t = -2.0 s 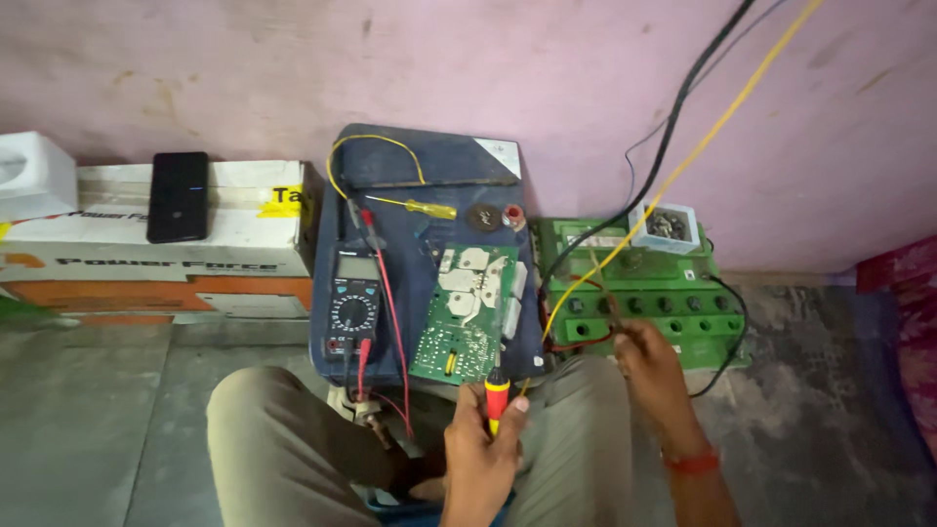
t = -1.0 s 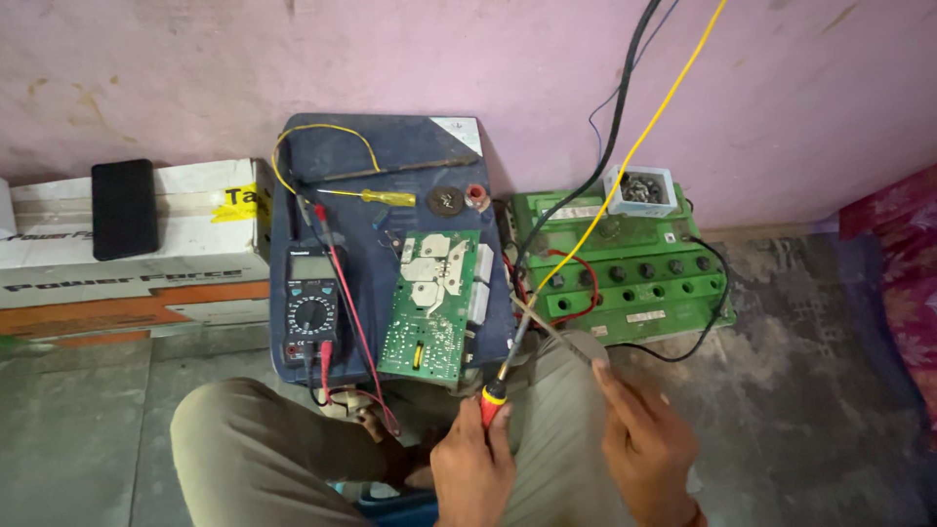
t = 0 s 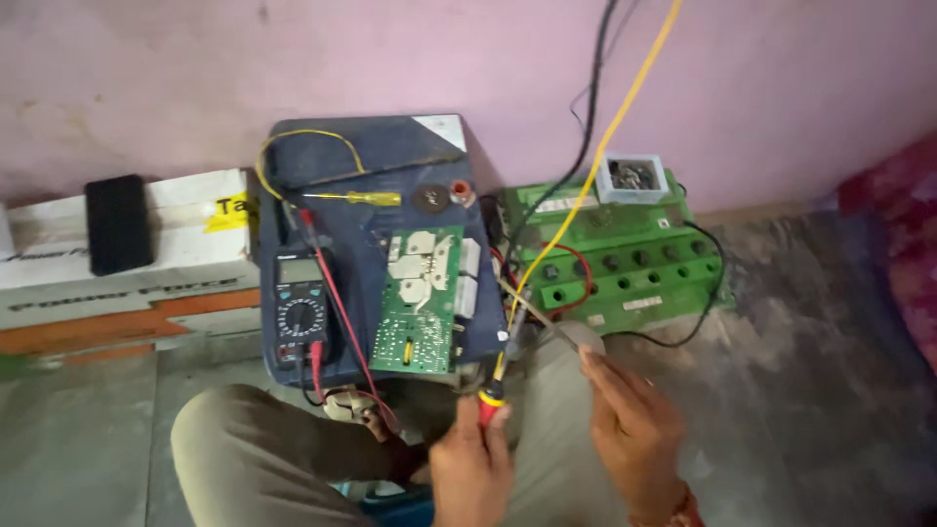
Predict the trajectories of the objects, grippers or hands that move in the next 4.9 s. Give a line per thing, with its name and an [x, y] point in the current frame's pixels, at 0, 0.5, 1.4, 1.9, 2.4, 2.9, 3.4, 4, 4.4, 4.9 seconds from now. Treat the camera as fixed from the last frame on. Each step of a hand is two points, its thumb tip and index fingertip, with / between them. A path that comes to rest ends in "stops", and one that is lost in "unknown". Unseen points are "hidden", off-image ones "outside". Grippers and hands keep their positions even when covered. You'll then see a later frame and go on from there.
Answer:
red and yellow soldering iron: [492, 394] [475, 399] [504, 409] [504, 408] [485, 401] [473, 400] [484, 412] [484, 408] [468, 406] [499, 425]
thin metal file: [542, 318] [605, 291] [536, 305] [536, 309] [572, 320] [523, 351] [524, 352] [543, 362] [533, 362] [541, 301]
left hand: [500, 408]/[484, 411] [486, 412]/[470, 409] [509, 423]/[500, 420] [506, 420]/[516, 440] [484, 417]/[497, 429] [466, 410]/[491, 424] [481, 420]/[492, 434] [494, 426]/[486, 423] [467, 419]/[484, 417] [488, 433]/[495, 430]
right hand: [601, 383]/[590, 361] [634, 359]/[626, 332] [593, 386]/[580, 356] [585, 398]/[571, 358] [590, 396]/[592, 363] [567, 418]/[557, 390] [571, 418]/[556, 385] [577, 432]/[570, 401] [574, 446]/[561, 409] [580, 381]/[574, 341]

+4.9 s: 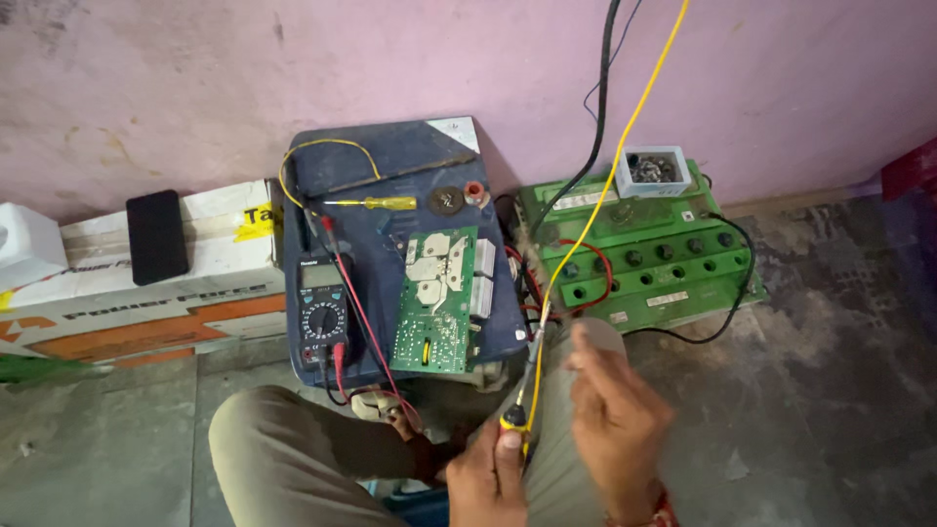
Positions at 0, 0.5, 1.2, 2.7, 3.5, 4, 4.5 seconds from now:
red and yellow soldering iron: [514, 419] [508, 416] [518, 421] [495, 413] [500, 425] [501, 422] [475, 409]
thin metal file: [549, 293] [542, 280] [549, 264] [513, 363] [527, 291] [515, 339] [514, 373]
left hand: [502, 426]/[510, 423] [508, 431]/[504, 421] [508, 430]/[512, 426] [477, 421]/[511, 440] [494, 434]/[507, 444] [491, 431]/[506, 443] [486, 425]/[486, 441]
right hand: [592, 372]/[584, 332] [598, 375]/[582, 337] [594, 362]/[586, 323] [580, 423]/[558, 395] [590, 387]/[575, 338] [573, 413]/[553, 377] [577, 444]/[557, 410]

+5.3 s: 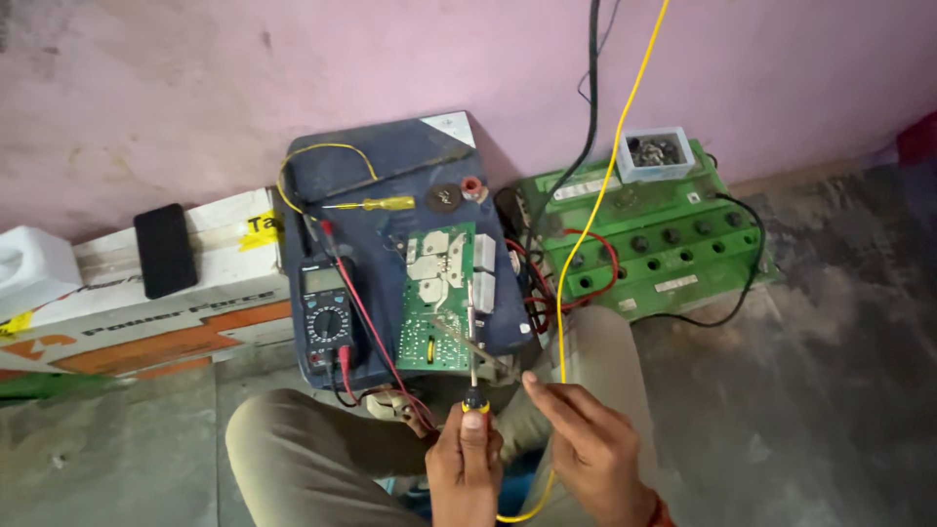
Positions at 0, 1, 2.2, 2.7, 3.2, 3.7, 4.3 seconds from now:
red and yellow soldering iron: [474, 401] [496, 417] [475, 400] [484, 406] [497, 417] [512, 420] [474, 399]
thin metal file: [482, 351] [493, 287] [507, 356] [518, 313] [521, 306] [514, 295] [512, 360]
left hand: [470, 410]/[493, 431] [488, 422]/[515, 443] [455, 406]/[493, 419] [461, 411]/[501, 431] [484, 421]/[509, 438] [499, 426]/[524, 435] [460, 411]/[496, 417]
right hand: [566, 412]/[534, 378] [559, 355]/[538, 320] [569, 407]/[552, 382] [582, 384]/[564, 351] [591, 381]/[570, 350] [582, 369]/[561, 334] [580, 414]/[561, 392]

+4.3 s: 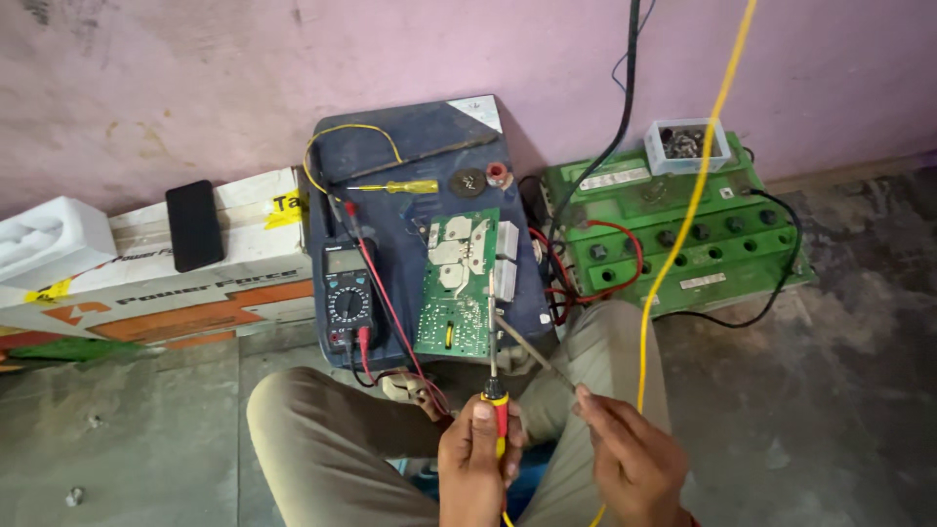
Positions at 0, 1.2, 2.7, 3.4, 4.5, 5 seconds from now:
red and yellow soldering iron: [495, 391] [516, 402] [507, 397] [502, 396] stops
thin metal file: [536, 354] [542, 355] [540, 322] [579, 289] [540, 315] [602, 251]
left hand: [480, 402]/[515, 411] [518, 418]/[515, 406] [510, 410]/[505, 398] [506, 409]/[503, 402] stops
right hand: [603, 414]/[586, 390] [614, 425]/[592, 389] [626, 367]/[604, 346] [635, 346]/[633, 319] [645, 322]/[627, 309] [652, 292]/[660, 275]

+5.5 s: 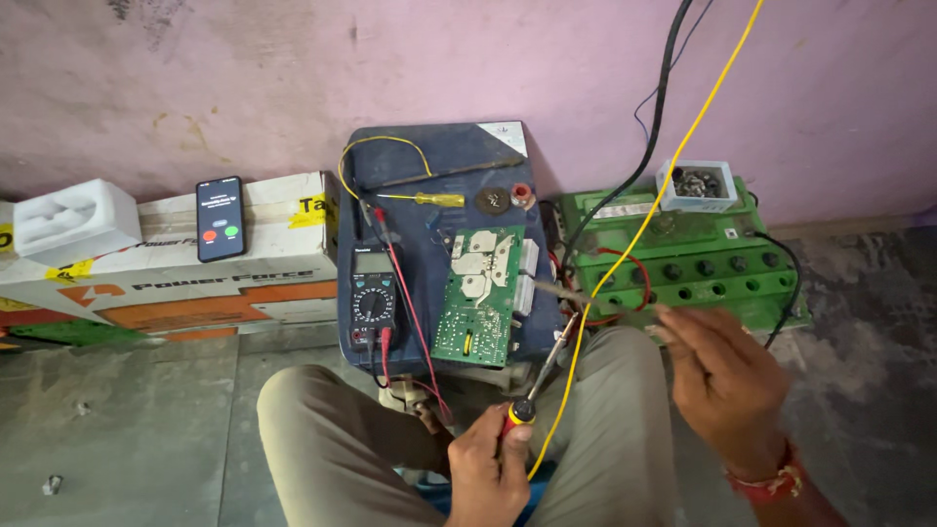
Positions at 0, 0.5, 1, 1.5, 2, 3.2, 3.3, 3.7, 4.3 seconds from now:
red and yellow soldering iron: [521, 411] [520, 414] [521, 417] [516, 249] [503, 83] [513, 67] [511, 67] [506, 75] [550, 208]
thin metal file: [593, 302] [579, 319] [583, 341] [718, 295] [686, 321] [684, 316] [688, 317] [699, 322] [679, 269]
left hand: [523, 422]/[518, 408] [521, 426]/[519, 410] [524, 427]/[520, 413] [523, 273]/[533, 287] [510, 90]/[520, 117] [514, 71]/[533, 92] [514, 69]/[531, 89] [510, 74]/[524, 95] [558, 210]/[573, 211]
right hand: [669, 325]/[671, 306] [668, 334]/[658, 320] [673, 348]/[653, 337] [732, 345]/[740, 330] [692, 349]/[694, 343] [668, 345]/[674, 340] [667, 342]/[674, 337] [678, 342]/[687, 335] [624, 274]/[630, 249]

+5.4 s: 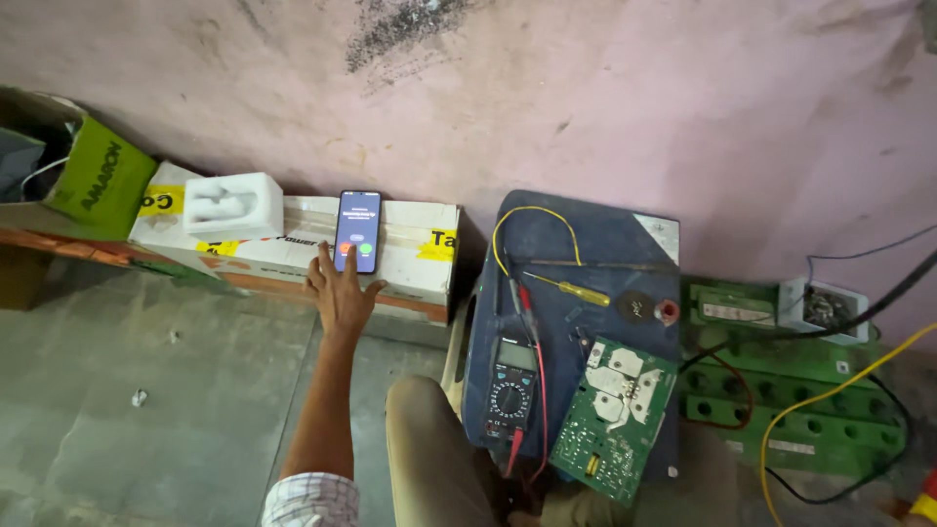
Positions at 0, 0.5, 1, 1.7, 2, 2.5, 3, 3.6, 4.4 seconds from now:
red and yellow soldering iron: hidden hidden outside [734, 475] [730, 495] [708, 518] outside outside [682, 518]
thin metal file: hidden hidden hidden [826, 505] [893, 511] [887, 524] [839, 511] [846, 519] [830, 502]
left hand: [380, 285]/[352, 247] [387, 283]/[361, 241] [385, 287]/[361, 265] outside/[767, 488] [735, 520]/[728, 486] outside/[710, 514] outside/[698, 514] outside/[721, 523] outside/[680, 495]

